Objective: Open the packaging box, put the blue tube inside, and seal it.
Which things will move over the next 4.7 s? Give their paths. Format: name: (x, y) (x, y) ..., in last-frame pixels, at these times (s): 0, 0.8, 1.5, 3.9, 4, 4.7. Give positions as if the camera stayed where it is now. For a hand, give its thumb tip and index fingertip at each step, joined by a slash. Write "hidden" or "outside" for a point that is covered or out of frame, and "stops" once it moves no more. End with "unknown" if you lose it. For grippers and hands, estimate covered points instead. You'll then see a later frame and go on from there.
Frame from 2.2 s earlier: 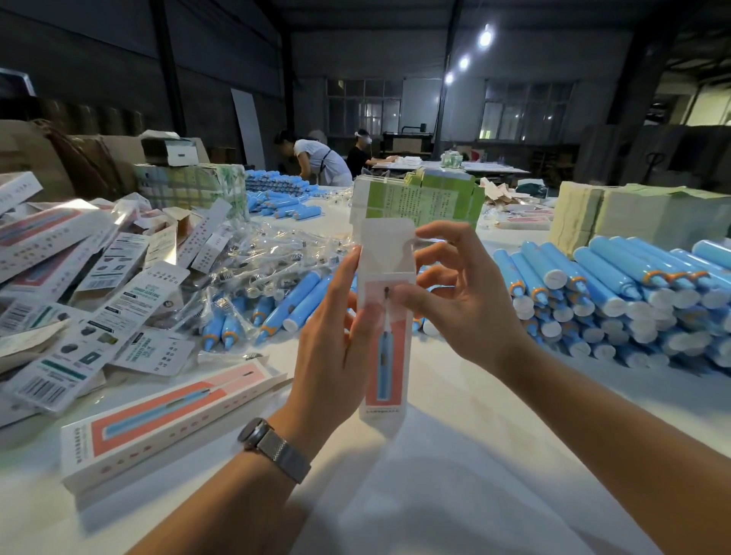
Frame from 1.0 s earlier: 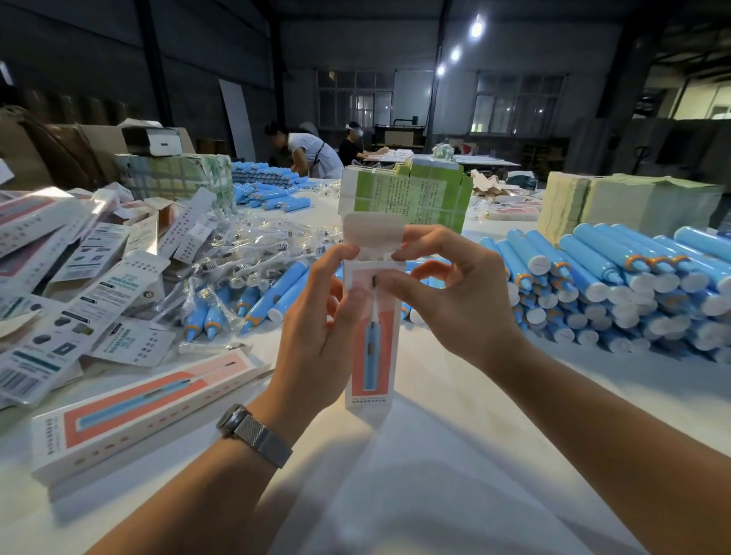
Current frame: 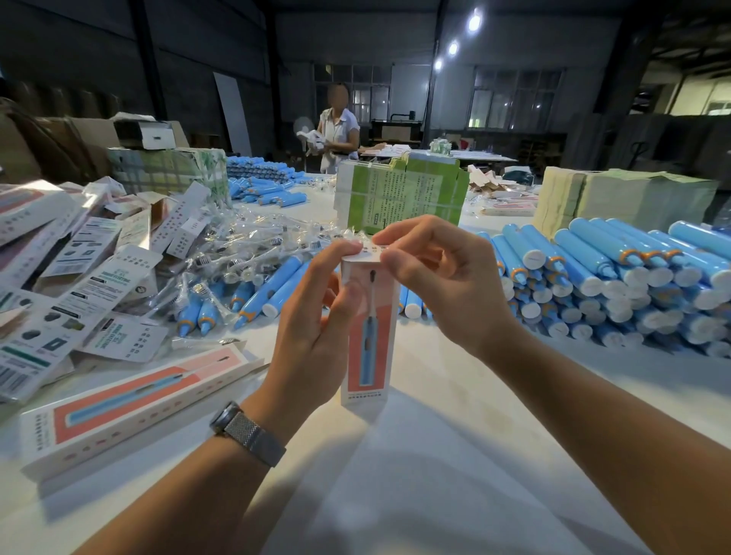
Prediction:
white and pink toothbrush box: (369, 326) (364, 333) (356, 337) outside outside hidden
white and pink toothbrush box: (135, 406) (135, 406) (135, 406) (135, 406) (135, 406) (168, 374)
left hand: (351, 279)/(366, 249) (351, 256)/(366, 256) (353, 265)/(357, 234) (357, 318)/(368, 311) (356, 307)/(374, 301) (240, 356)/(250, 289)
right hand: (382, 252)/(387, 259) (377, 256)/(375, 253) (381, 248)/(384, 252) outside (644, 352)/(623, 334) (358, 270)/(344, 247)

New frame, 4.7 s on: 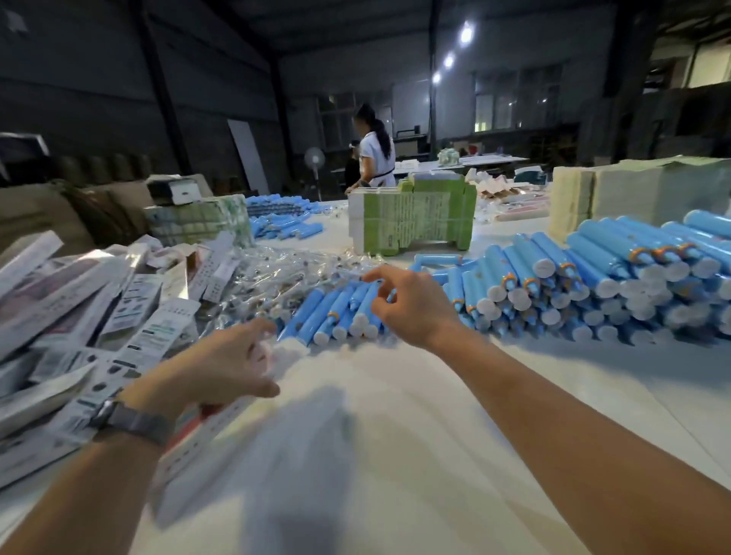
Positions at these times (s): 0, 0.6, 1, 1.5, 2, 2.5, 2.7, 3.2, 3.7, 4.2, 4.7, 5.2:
white and pink toothbrush box: (217, 412) (350, 337) (344, 337) (303, 335) (283, 321) (283, 322) (283, 322) (265, 324) (198, 301) (252, 317) (310, 329) (307, 332)
blue tube with orange ring: hidden (434, 299) (431, 298) (405, 310) (381, 221) (342, 244) (331, 256) hidden hidden hidden hidden hidden
brush head in clear wrapper: hidden (238, 384) (238, 384) (238, 384) (238, 384) (238, 384) (238, 384) (263, 354) (293, 318) (328, 275) (345, 289) hidden
left hand: (277, 389)/(280, 325) (399, 315)/(334, 264) (399, 325)/(353, 296) (357, 334)/(317, 294) (316, 320)/(296, 308) (318, 320)/(294, 314) (317, 318)/(294, 311) (309, 315)/(285, 313) (238, 288)/(205, 289) (298, 308)/(264, 310) (339, 326)/(311, 326) (343, 333)/(318, 320)
right hand: (376, 298)/(361, 278) (429, 332)/(411, 328) (406, 336)/(408, 322) (412, 299)/(399, 294) (391, 168)/(419, 144) (348, 202)/(376, 172) (331, 219)/(361, 188) (314, 295)/(310, 290) (267, 389)/(269, 381) (350, 251)/(337, 261) (349, 283)/(355, 260) (330, 311)/(315, 314)

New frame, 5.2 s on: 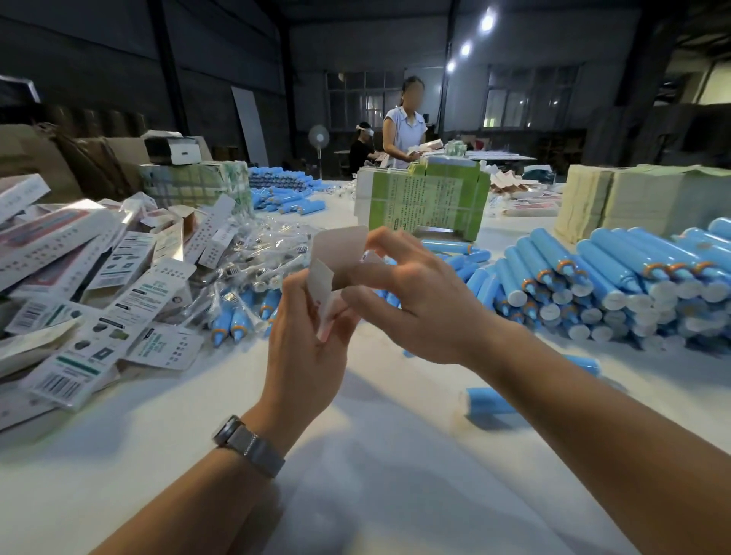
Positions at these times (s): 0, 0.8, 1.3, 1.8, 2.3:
white and pink toothbrush box: (332, 298) (353, 333) stops
left hand: (353, 309)/(330, 292) (326, 285)/(330, 247) (323, 286)/(337, 252) (323, 286)/(337, 253) (322, 286)/(344, 260)
right hand: (345, 282)/(326, 285) (346, 287)/(381, 232) (358, 284)/(363, 261) (357, 278)/(379, 232) (361, 261)/(366, 264)

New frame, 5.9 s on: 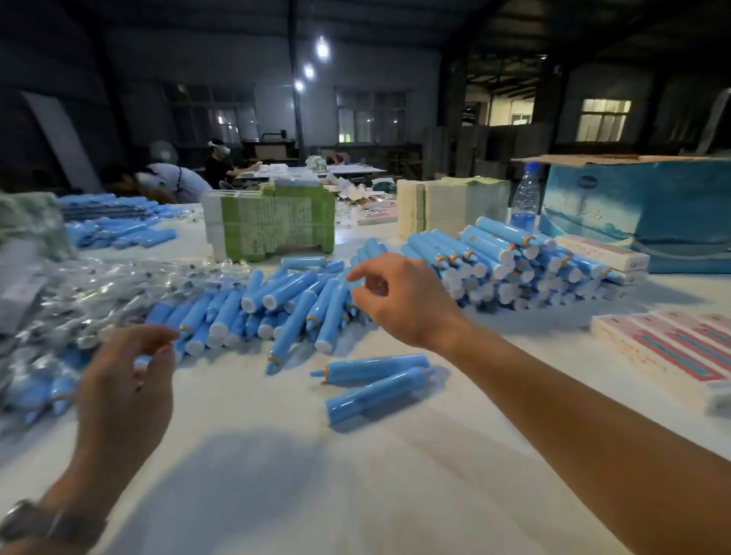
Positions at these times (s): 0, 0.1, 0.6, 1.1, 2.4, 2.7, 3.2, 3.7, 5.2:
white and pink toothbrush box: outside outside outside outside (73, 392) (104, 383) (92, 368) (96, 360) outside
blue tube with orange ring: (380, 394) (380, 394) (380, 394) (380, 394) (306, 314) (256, 248) (261, 208) (244, 224) hidden

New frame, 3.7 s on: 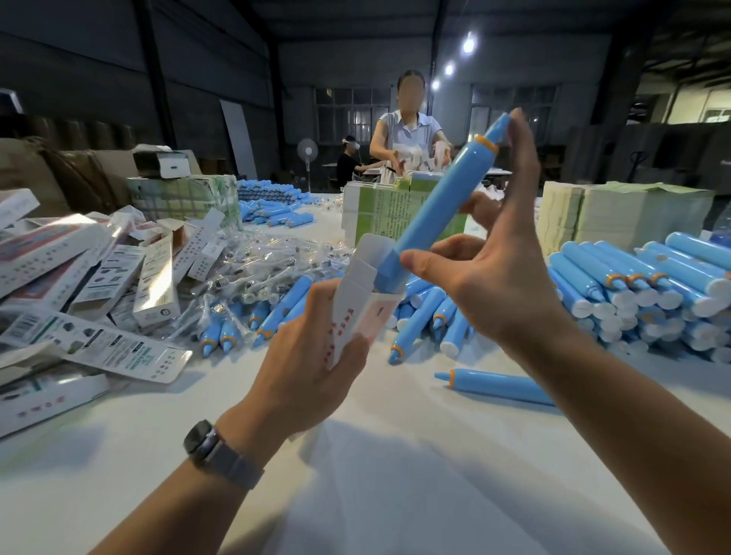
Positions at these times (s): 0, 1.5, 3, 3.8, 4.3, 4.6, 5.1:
white and pink toothbrush box: (358, 315) (233, 273) (342, 313) (362, 343) (365, 347) (366, 350) (366, 355)
left hand: (364, 339)/(353, 294) (246, 274)/(211, 260) (351, 332)/(338, 316) (350, 310)/(346, 275) (352, 313)/(350, 281) (355, 312)/(335, 274) (355, 312)/(357, 285)
right hand: (403, 256)/(502, 117) (236, 296)/(247, 308) (362, 288)/(361, 284) (350, 296)/(387, 248) (358, 296)/(373, 280) (359, 296)/(394, 275) (373, 281)/(372, 288)

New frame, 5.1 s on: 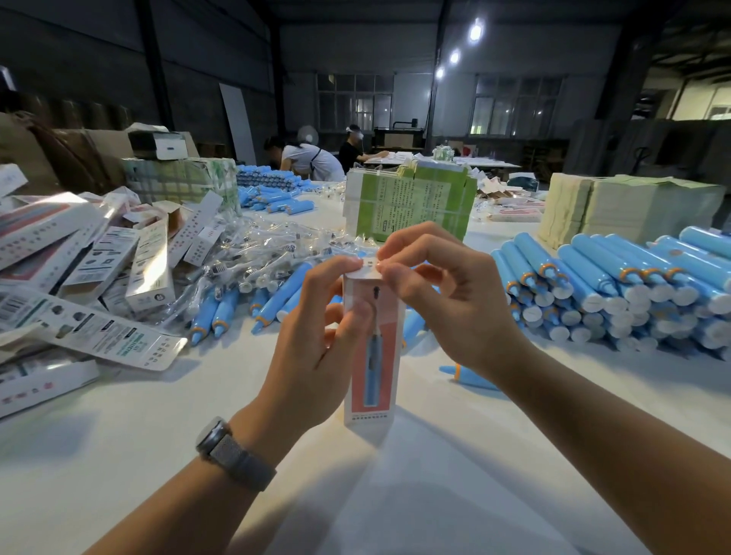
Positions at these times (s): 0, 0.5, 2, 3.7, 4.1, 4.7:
white and pink toothbrush box: (371, 346) (371, 346) (370, 344) (480, 330) (715, 415) outside
left hand: (362, 300)/(365, 271) (350, 276)/(360, 274) (363, 283)/(362, 267) (328, 285)/(327, 241) unknown
right hand: (382, 267)/(382, 275) (377, 276)/(372, 268) (380, 265)/(386, 274) (444, 311)/(445, 232) unknown

